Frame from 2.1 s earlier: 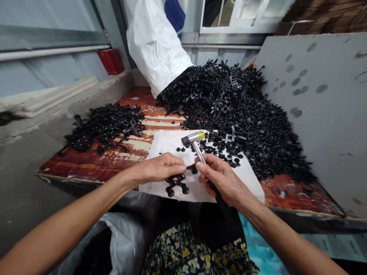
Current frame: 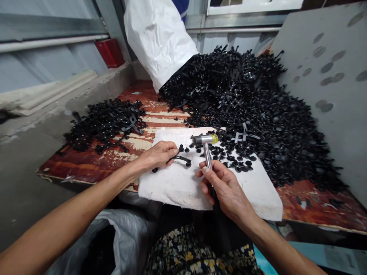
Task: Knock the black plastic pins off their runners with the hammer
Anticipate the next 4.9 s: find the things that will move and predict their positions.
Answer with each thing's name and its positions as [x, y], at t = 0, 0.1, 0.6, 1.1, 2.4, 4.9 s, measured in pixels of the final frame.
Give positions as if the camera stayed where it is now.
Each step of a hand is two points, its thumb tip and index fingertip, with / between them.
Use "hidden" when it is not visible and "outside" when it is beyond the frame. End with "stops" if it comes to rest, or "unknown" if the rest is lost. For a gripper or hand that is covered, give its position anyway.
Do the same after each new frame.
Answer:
hammer with yellow and grey tips: [212, 183] [212, 183] [212, 184] [213, 162] [251, 182] [265, 190]
left hand: [179, 151]/[175, 157] [179, 151]/[175, 157] [181, 153]/[173, 158] [179, 153]/[172, 156] [137, 105]/[129, 112] unknown
right hand: [201, 166]/[199, 167] [201, 166]/[199, 168] [202, 166]/[199, 168] [205, 159]/[191, 138] [245, 167]/[237, 157] [267, 172]/[265, 163]

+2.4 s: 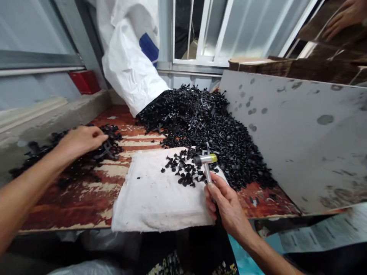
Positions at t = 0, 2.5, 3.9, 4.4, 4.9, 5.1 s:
hammer with yellow and grey tips: [212, 192] [223, 197] [223, 198] [223, 198] [226, 203] [227, 201]
right hand: [205, 180]/[202, 173] [221, 182]/[222, 175] [220, 183]/[221, 174] [221, 182]/[221, 174] [224, 180]/[221, 173] [225, 179]/[221, 172]

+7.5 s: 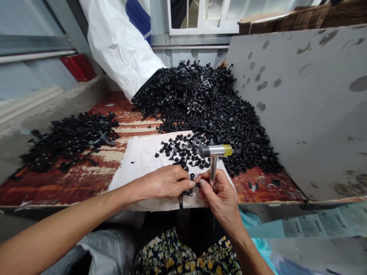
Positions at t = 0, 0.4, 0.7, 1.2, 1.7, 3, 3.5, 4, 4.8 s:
hammer with yellow and grey tips: [213, 186] [213, 186] [212, 186] [211, 185] [210, 186] [181, 163] [178, 159] [181, 164] [177, 165]
black plastic runner with pins: [186, 189] [155, 174] [146, 165] [148, 162] [149, 162] [147, 163] [146, 164] [146, 165] [149, 165]
left hand: [196, 185]/[180, 193] [164, 165]/[156, 176] [154, 154]/[147, 164] [150, 153]/[147, 161] [151, 152]/[148, 161] [151, 156]/[145, 163] [150, 157]/[144, 162] [150, 158]/[144, 164] [153, 159]/[151, 163]
right hand: [200, 179]/[201, 180] [202, 178]/[202, 178] [202, 177]/[202, 179] [201, 177]/[203, 177] [199, 177]/[203, 177] [178, 163]/[163, 149] [173, 157]/[156, 141] [176, 164]/[161, 149] [161, 153]/[164, 152]

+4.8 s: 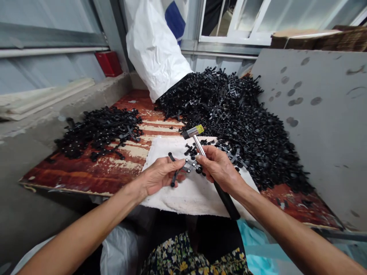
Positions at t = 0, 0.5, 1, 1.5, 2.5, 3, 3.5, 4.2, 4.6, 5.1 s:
hammer with yellow and grey tips: [211, 170] [227, 177] [231, 182] [231, 184] [232, 184] [231, 184] [220, 165] [222, 159] [217, 166] [238, 177]
black plastic runner with pins: [182, 166] [173, 153] [173, 153] [174, 153] [174, 153] [176, 151] [176, 150] [175, 152] [174, 152] [178, 156]
left hand: [190, 161]/[182, 163] [181, 149]/[179, 150] [182, 150]/[178, 150] [181, 149]/[179, 150] [182, 150]/[179, 149] [185, 150]/[179, 149] [182, 149]/[179, 149] [182, 152]/[175, 150] [182, 152]/[177, 151] [179, 151]/[178, 152]
right hand: [195, 156]/[196, 154] [215, 158]/[215, 161] [219, 164]/[218, 166] [218, 165]/[217, 167] [220, 166]/[218, 167] [219, 166]/[216, 169] [212, 161]/[200, 142] [211, 158]/[200, 138] [209, 162]/[197, 145] [224, 167]/[213, 149]

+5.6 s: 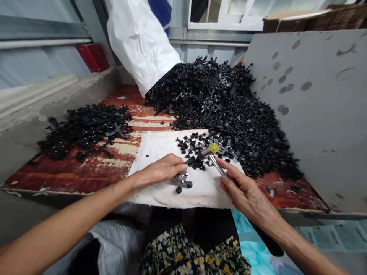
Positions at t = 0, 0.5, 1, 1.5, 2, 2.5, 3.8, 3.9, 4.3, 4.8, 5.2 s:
hammer with yellow and grey tips: [235, 189] [236, 190] [236, 190] [233, 188] [224, 182] [229, 180] [236, 195] stops
black plastic runner with pins: [182, 180] [183, 179] [183, 179] [181, 177] [180, 177] [180, 177] [190, 165] stops
left hand: [190, 168]/[180, 178] [191, 167]/[179, 176] [190, 166]/[179, 176] [186, 166]/[177, 171] [185, 167]/[176, 171] [185, 166]/[176, 172] [193, 159]/[182, 164] stops
right hand: [222, 177]/[214, 160] [224, 177]/[215, 160] [223, 177]/[214, 160] [221, 179]/[208, 159] [221, 176]/[206, 154] [220, 178]/[204, 156] [222, 171]/[222, 178] stops

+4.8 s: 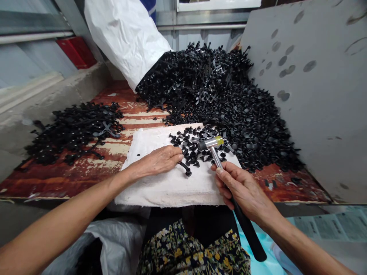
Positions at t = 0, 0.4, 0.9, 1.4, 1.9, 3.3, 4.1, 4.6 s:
hammer with yellow and grey tips: [229, 191] [230, 191] [229, 190] [229, 190] [229, 191] [219, 172] [240, 180] [244, 178]
left hand: [184, 158]/[173, 163] [185, 157]/[173, 162] [185, 157]/[173, 162] [184, 157]/[173, 162] [181, 156]/[174, 160] [181, 158]/[175, 165] [151, 109]/[151, 110] [213, 123]/[224, 117]
right hand: [214, 167]/[216, 176] [214, 167]/[215, 176] [214, 168]/[213, 175] [214, 169]/[213, 175] [213, 169]/[212, 175] [211, 167]/[195, 149] [238, 158]/[236, 151] [250, 156]/[242, 149]

